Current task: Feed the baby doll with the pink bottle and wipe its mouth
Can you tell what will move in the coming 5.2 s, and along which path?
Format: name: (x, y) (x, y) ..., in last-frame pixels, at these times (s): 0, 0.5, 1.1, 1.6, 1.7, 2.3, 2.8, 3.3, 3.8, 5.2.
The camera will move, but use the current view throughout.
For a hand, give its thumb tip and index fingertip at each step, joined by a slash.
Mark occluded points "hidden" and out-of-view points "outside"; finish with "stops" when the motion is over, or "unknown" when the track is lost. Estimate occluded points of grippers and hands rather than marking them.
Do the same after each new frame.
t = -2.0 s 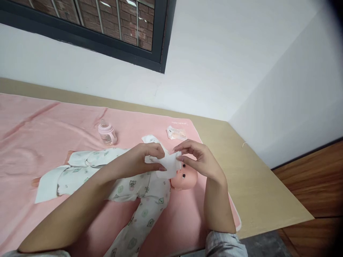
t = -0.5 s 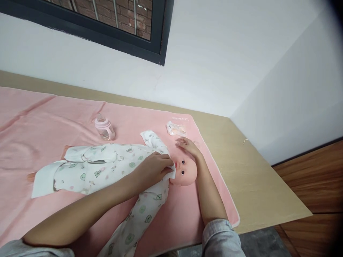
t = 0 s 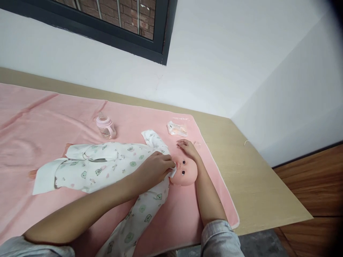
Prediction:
white folded wipe: (173, 171) (171, 167) (171, 164) (172, 160) (173, 159) (174, 162) (175, 165) (173, 169) (172, 167) (173, 159)
left hand: (167, 166)/(171, 172) (165, 163)/(169, 169) (163, 159)/(170, 163) (165, 159)/(173, 161) (164, 159)/(174, 161) (165, 161)/(175, 163) (164, 162)/(176, 165) (166, 165)/(171, 171) (170, 168)/(171, 170) (165, 159)/(174, 162)

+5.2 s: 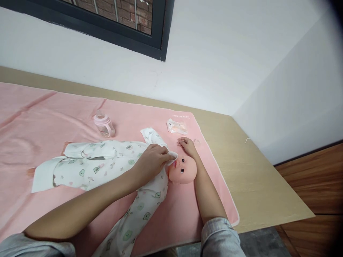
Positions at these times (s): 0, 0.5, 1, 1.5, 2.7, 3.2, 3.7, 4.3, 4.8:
white folded wipe: (172, 157) (173, 155) (175, 158) (175, 159) (154, 138) (168, 137) (172, 124) stops
left hand: (163, 157)/(173, 160) (160, 157)/(173, 159) (165, 158)/(177, 163) (165, 160)/(177, 165) (155, 137)/(158, 137) (136, 122)/(140, 118) (92, 106)/(89, 100) (98, 115)/(85, 104) (105, 129)/(101, 115)
right hand: (180, 141)/(178, 140) (180, 141)/(178, 140) (180, 141)/(178, 140) (179, 142)/(178, 141) (167, 145)/(158, 144) (178, 136)/(175, 135) (182, 127)/(180, 120) (197, 133)/(196, 130) (196, 139)/(202, 135)

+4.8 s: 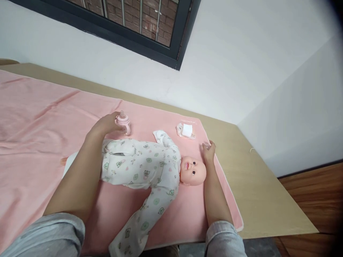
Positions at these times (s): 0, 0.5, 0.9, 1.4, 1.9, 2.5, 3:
pink baby bottle: (123, 124) (125, 123) (127, 116) (161, 125) (178, 143) (182, 142) (208, 135)
clear bottle cap: (206, 146) (205, 146) (206, 147) (214, 136) (203, 141) (200, 140) (219, 132)
left hand: (124, 128)/(121, 115) (126, 125)/(123, 118) (133, 119)/(126, 107) (162, 133)/(162, 114) (175, 151)/(181, 129) (180, 151)/(182, 129) (186, 163)/(192, 154)
right hand: (203, 144)/(209, 141) (201, 149)/(207, 141) (201, 149)/(208, 142) (209, 135)/(213, 131) (187, 148)/(194, 128) (177, 150)/(204, 124) (206, 136)/(228, 125)

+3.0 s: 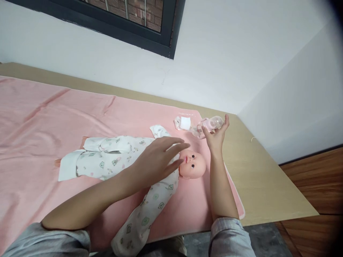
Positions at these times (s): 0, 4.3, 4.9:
pink baby bottle: (206, 127) (211, 136) (208, 136)
clear bottle cap: (217, 123) (216, 130) (215, 130)
left hand: (182, 158)/(188, 148) outside/(165, 247) (154, 250)/(166, 235)
right hand: (204, 128)/(227, 114) (253, 132)/(265, 136) (210, 131)/(221, 125)

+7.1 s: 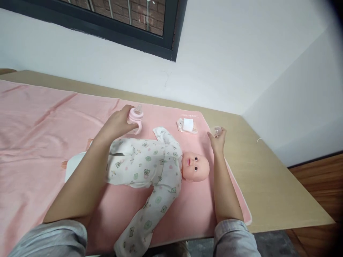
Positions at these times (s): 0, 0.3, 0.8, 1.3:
pink baby bottle: (136, 119) (118, 121) (115, 125) (113, 125)
clear bottle cap: (216, 132) (204, 140) stops
left hand: (137, 124)/(136, 111) (124, 123)/(116, 116) (118, 127)/(112, 121) (119, 128)/(109, 119)
right hand: (208, 132)/(218, 127) (200, 141)/(207, 136) (200, 142)/(208, 135) (200, 139)/(207, 134)

